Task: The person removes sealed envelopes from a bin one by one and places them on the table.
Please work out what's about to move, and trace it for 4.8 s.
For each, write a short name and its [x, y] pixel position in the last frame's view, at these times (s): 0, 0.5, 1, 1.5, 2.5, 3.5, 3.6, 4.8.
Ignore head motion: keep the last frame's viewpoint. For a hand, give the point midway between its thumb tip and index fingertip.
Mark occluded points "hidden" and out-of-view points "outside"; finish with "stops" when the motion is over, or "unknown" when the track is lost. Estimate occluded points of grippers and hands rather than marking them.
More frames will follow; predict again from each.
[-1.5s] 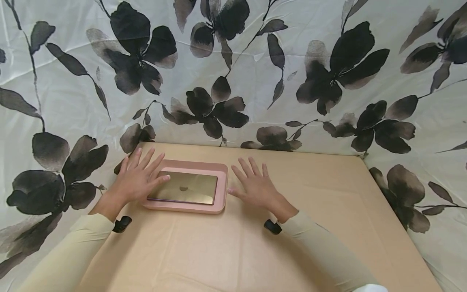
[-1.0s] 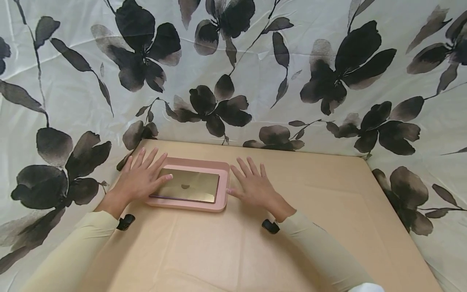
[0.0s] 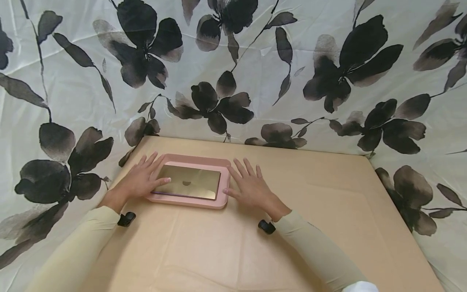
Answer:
left hand: [164, 167] [161, 167] [152, 169] [149, 173] [151, 175] [150, 172] stops

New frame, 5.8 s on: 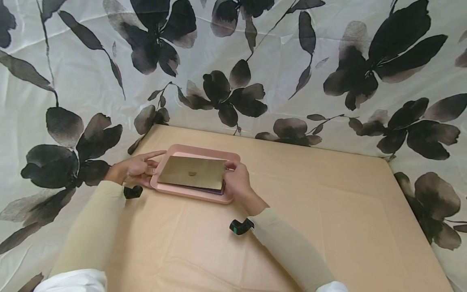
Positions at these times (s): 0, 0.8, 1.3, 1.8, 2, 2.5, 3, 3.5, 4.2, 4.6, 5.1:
gold envelope: [192, 173] [194, 169] [201, 164] [211, 161] [215, 160] [225, 157] [235, 153] [241, 153] [252, 151] [256, 152] [261, 151]
right hand: [221, 171] [220, 167] [230, 163] [241, 161] [245, 159] [254, 156] [264, 152] [270, 151] [281, 150] [284, 150] [289, 150]

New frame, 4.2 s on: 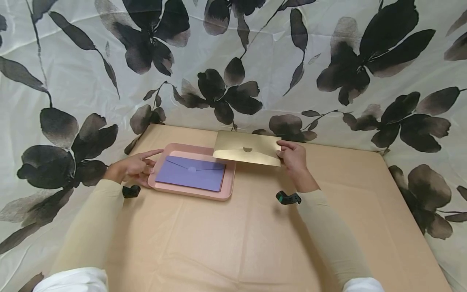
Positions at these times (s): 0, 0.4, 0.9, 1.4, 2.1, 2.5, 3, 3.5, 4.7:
gold envelope: [247, 148] [251, 149] [256, 148] [261, 148] [266, 150] [269, 149] [273, 149] [275, 149] [277, 150]
right hand: [276, 146] [280, 147] [284, 147] [289, 148] [293, 149] [297, 149] [300, 149] [301, 148] [303, 150]

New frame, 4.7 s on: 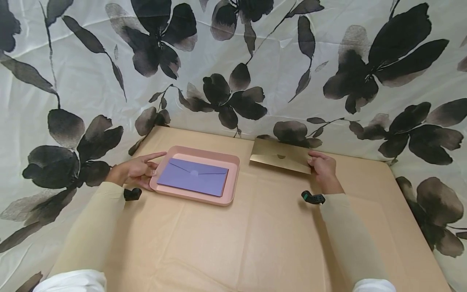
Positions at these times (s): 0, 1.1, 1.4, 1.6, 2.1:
gold envelope: [281, 156] [295, 158] [300, 160] [303, 160] [308, 163]
right hand: [308, 156] [322, 158] [326, 160] [329, 160] [333, 162]

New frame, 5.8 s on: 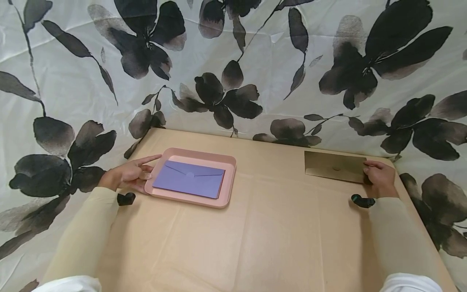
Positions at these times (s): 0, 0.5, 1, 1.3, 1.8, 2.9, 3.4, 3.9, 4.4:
right hand: [366, 164] [367, 165] [367, 166] [367, 166] [367, 165] [367, 168] [358, 167] [349, 166] [341, 164]

